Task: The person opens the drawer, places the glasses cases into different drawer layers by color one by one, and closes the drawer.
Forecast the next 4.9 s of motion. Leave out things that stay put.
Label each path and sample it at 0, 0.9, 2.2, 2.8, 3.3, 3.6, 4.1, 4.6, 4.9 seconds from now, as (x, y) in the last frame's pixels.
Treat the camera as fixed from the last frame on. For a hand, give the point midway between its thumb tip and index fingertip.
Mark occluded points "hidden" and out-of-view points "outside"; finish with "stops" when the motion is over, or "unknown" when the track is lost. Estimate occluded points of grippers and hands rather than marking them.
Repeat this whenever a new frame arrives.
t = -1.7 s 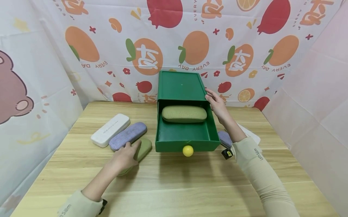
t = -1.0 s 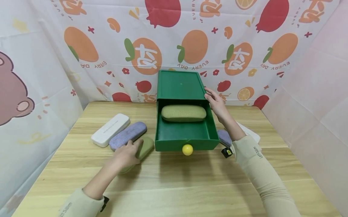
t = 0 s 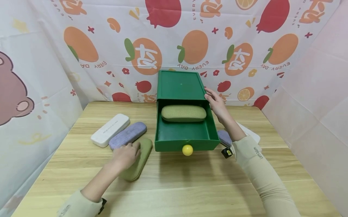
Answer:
olive green glasses case: (138, 159) (139, 161) (146, 157) (139, 146) (131, 134) (128, 123) (143, 111) (173, 113) (186, 118)
left hand: (130, 148) (131, 155) (135, 158) (129, 146) (122, 134) (118, 123) (134, 111) (167, 113) (181, 118)

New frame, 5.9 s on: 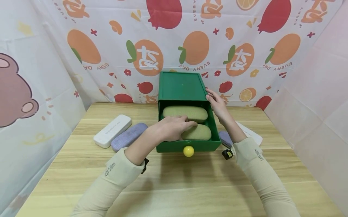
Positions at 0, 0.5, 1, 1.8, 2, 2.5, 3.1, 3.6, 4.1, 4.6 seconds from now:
green drawer with yellow knob: (187, 130) (187, 130) (187, 130) (187, 130) (187, 130) (187, 130) (186, 125) (186, 121) (186, 118) (185, 114)
left hand: (181, 133) (181, 134) (181, 133) (186, 163) (185, 160) (184, 153) (183, 145) (183, 139) (183, 133) (181, 123)

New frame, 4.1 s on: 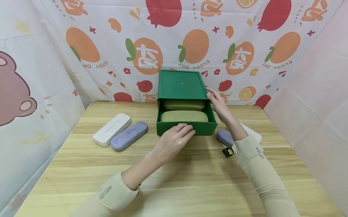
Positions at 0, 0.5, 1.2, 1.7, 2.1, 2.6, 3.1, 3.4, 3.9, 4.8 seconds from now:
green drawer with yellow knob: (185, 117) (185, 113) (184, 109) stops
left hand: (182, 132) (181, 122) (180, 115) (179, 112) (179, 111) (179, 110) (182, 123) (177, 124) (176, 123) (177, 131)

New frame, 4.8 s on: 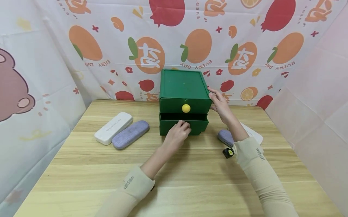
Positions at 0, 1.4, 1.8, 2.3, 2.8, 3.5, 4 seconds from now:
green drawer with yellow knob: (184, 124) (185, 131) (185, 133) (185, 135) (186, 138) (186, 142) (186, 142)
left hand: (178, 130) (179, 149) (179, 152) (180, 156) (181, 160) (182, 164) (181, 164)

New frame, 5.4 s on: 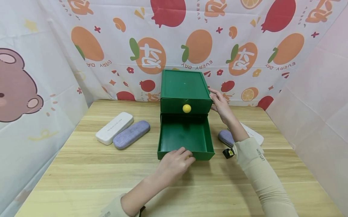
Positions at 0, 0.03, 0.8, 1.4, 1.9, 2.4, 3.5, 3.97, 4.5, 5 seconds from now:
purple glasses case: (132, 134) (132, 134) (132, 134) (132, 134) (137, 136) (137, 136) (136, 127) (139, 128) (142, 129) (162, 131)
left hand: (182, 160) (183, 160) (127, 127) (125, 132) (129, 135) (130, 136) (128, 127) (132, 128) (136, 129) (156, 130)

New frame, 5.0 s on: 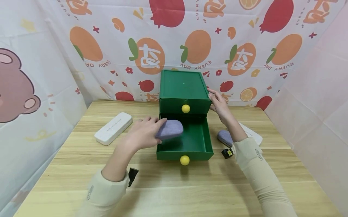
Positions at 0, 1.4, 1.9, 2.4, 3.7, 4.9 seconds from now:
purple glasses case: (161, 131) (184, 132) (183, 133) (183, 133) (183, 126) (183, 123)
left hand: (155, 131) (180, 132) (179, 133) (177, 136) (174, 128) (176, 124)

